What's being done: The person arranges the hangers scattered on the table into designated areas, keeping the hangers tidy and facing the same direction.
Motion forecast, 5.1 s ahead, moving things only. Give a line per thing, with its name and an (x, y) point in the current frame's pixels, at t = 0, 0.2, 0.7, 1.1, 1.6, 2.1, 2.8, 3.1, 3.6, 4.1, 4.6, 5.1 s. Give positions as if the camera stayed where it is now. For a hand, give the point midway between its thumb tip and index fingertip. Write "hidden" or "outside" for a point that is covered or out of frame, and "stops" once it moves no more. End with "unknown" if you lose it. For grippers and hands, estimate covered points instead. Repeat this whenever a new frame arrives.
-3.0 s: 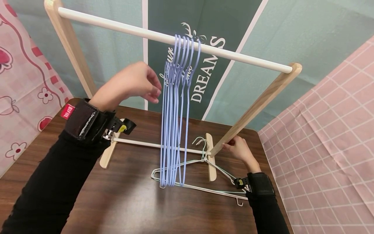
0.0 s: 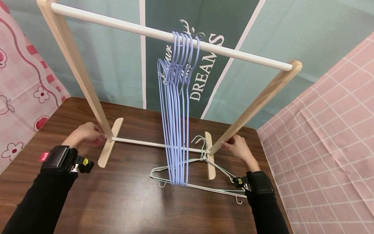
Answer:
right hand: (227, 143) (227, 143) (227, 143) (227, 143) (227, 143) (227, 143) (227, 143) (227, 144) (225, 154) (217, 161) (213, 162) (210, 162)

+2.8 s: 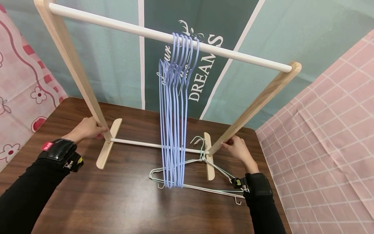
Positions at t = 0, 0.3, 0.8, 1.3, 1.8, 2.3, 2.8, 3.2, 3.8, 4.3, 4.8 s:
right hand: (226, 143) (226, 144) (224, 154) (217, 161) (212, 163) (209, 162) (210, 163) (210, 164) (214, 165) (215, 166) (216, 169)

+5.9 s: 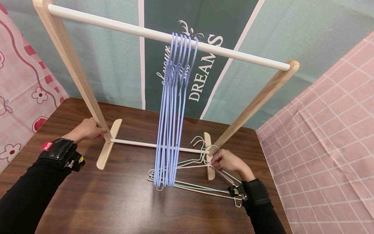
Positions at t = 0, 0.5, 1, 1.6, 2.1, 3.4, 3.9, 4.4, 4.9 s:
white hanger with metal hook: (202, 176) (202, 174) (203, 170) (204, 165) (204, 160) (207, 143) (208, 135) (207, 128) (207, 122)
right hand: (216, 169) (218, 168) (219, 167) (219, 161) (220, 159) (218, 141) (217, 132) (216, 124) (217, 118)

